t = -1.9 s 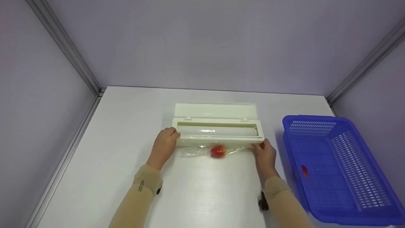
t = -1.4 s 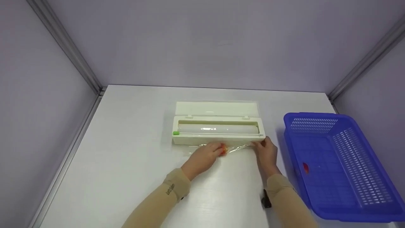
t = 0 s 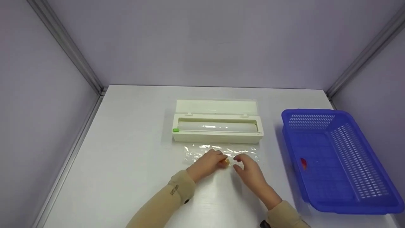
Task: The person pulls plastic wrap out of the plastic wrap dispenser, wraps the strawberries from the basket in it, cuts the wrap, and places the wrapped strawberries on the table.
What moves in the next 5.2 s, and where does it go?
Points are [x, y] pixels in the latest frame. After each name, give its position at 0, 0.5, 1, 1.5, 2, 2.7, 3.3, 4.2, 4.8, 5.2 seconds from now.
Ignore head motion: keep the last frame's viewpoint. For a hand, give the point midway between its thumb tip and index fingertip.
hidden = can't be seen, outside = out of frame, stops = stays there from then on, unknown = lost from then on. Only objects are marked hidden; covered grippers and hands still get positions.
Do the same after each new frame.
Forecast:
red and yellow strawberry: [224, 162] [224, 162] [224, 168] [221, 166] [222, 160] [221, 157] [221, 156] [219, 157] [218, 154] [222, 158]
clear plastic wrap sheet: [221, 154] [223, 157] [223, 163] [221, 163] [222, 160] [222, 157] [220, 155] [218, 156] [218, 154] [222, 157]
left hand: [227, 158] [225, 158] [223, 164] [220, 163] [215, 157] [212, 157] [219, 152] [215, 152] [214, 152] [218, 155]
right hand: [236, 160] [228, 164] [226, 168] [226, 165] [225, 156] [223, 155] [221, 155] [219, 156] [225, 150] [229, 148]

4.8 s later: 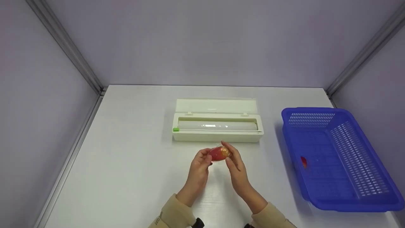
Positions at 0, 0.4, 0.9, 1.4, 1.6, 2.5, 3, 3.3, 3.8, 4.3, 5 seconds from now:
red and yellow strawberry: [218, 153] [222, 157] [216, 153] [213, 156] [205, 157] [159, 154] [159, 141] [156, 141] [156, 139] stops
clear plastic wrap sheet: [218, 153] [222, 156] [216, 153] [213, 156] [205, 157] [159, 154] [159, 141] [156, 141] [156, 138] stops
left hand: [214, 151] [218, 154] [214, 153] [210, 157] [203, 157] [159, 155] [156, 142] [154, 141] [154, 138] stops
right hand: [225, 149] [230, 147] [230, 148] [221, 152] [212, 153] [162, 150] [162, 147] [159, 146] [159, 144] [159, 142] [163, 144]

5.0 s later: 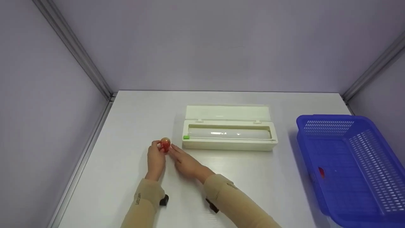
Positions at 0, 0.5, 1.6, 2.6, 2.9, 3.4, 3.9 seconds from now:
left hand: [163, 144] [164, 141] [206, 131] [200, 128] [199, 126] [197, 124] unknown
right hand: [173, 152] [201, 159] [259, 134] [260, 130] [261, 129] [265, 125] unknown

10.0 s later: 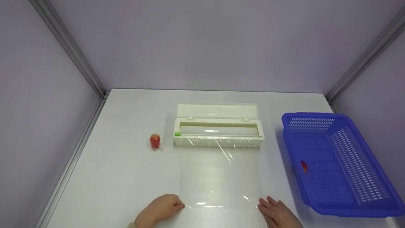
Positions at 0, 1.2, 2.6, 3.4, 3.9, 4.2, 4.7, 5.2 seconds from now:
red strawberry: [304, 167] [304, 167] [304, 167] [305, 168] [306, 169] [307, 169] [308, 149] [246, 158]
left hand: [184, 206] [210, 187] unknown
right hand: [259, 209] [261, 210] [308, 156] unknown

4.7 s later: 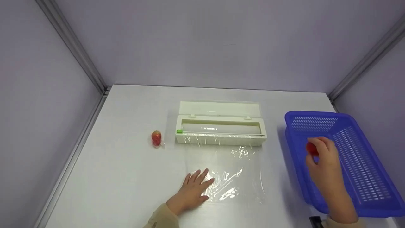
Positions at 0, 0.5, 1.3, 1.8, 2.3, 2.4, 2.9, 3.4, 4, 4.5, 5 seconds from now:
red strawberry: [312, 149] [249, 157] [223, 181] [223, 178] [222, 178] [222, 178] [222, 177] [223, 176] [224, 174] stops
clear plastic wrap sheet: [223, 169] [223, 169] [223, 168] [222, 167] [222, 165] [222, 165] [222, 162] [221, 159] [220, 159] stops
right hand: [307, 146] [248, 154] [225, 178] [227, 179] [223, 188] [223, 189] [226, 179] [228, 172] [228, 170] [228, 168] [231, 165]

